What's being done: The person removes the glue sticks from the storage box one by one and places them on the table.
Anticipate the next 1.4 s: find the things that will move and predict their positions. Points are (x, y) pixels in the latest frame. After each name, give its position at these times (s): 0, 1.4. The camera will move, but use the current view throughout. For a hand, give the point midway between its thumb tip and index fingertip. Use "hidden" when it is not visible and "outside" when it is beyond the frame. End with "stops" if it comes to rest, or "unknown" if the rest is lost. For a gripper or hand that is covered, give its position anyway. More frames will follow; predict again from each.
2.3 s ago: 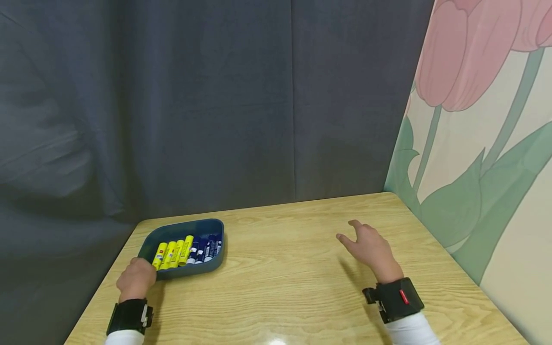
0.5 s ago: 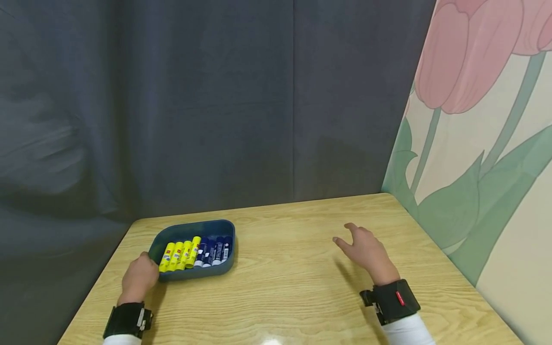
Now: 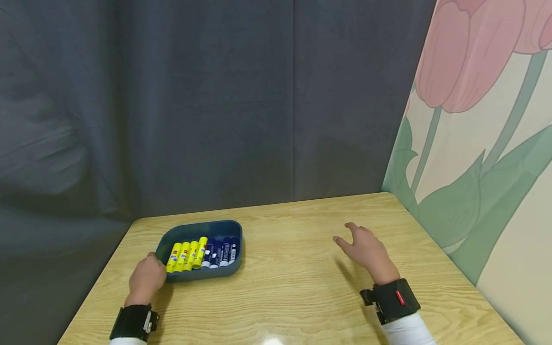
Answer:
right hand: (347, 232) (327, 231)

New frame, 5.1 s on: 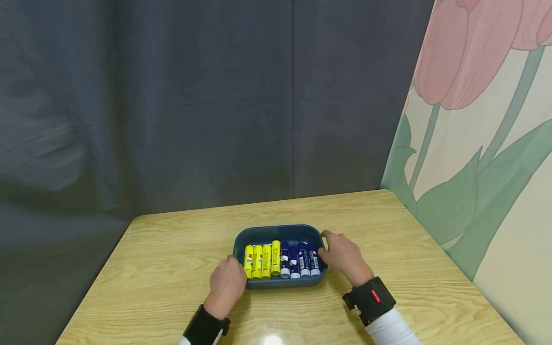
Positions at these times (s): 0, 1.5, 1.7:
left hand: (243, 267) (243, 255) (243, 254)

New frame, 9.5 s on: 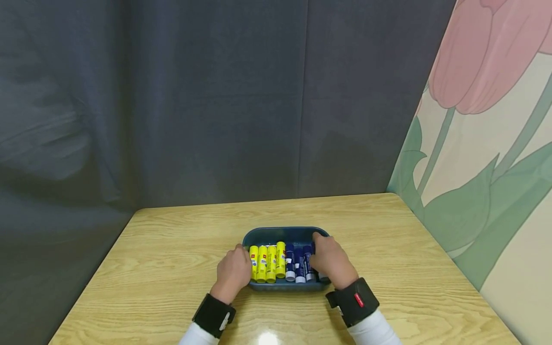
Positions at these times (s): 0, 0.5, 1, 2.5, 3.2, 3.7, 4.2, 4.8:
blue glue stick with white base: (321, 264) (321, 261) (325, 256) (345, 253) (346, 257) stops
right hand: (319, 247) (318, 245) (324, 241) (346, 242) (347, 247) stops

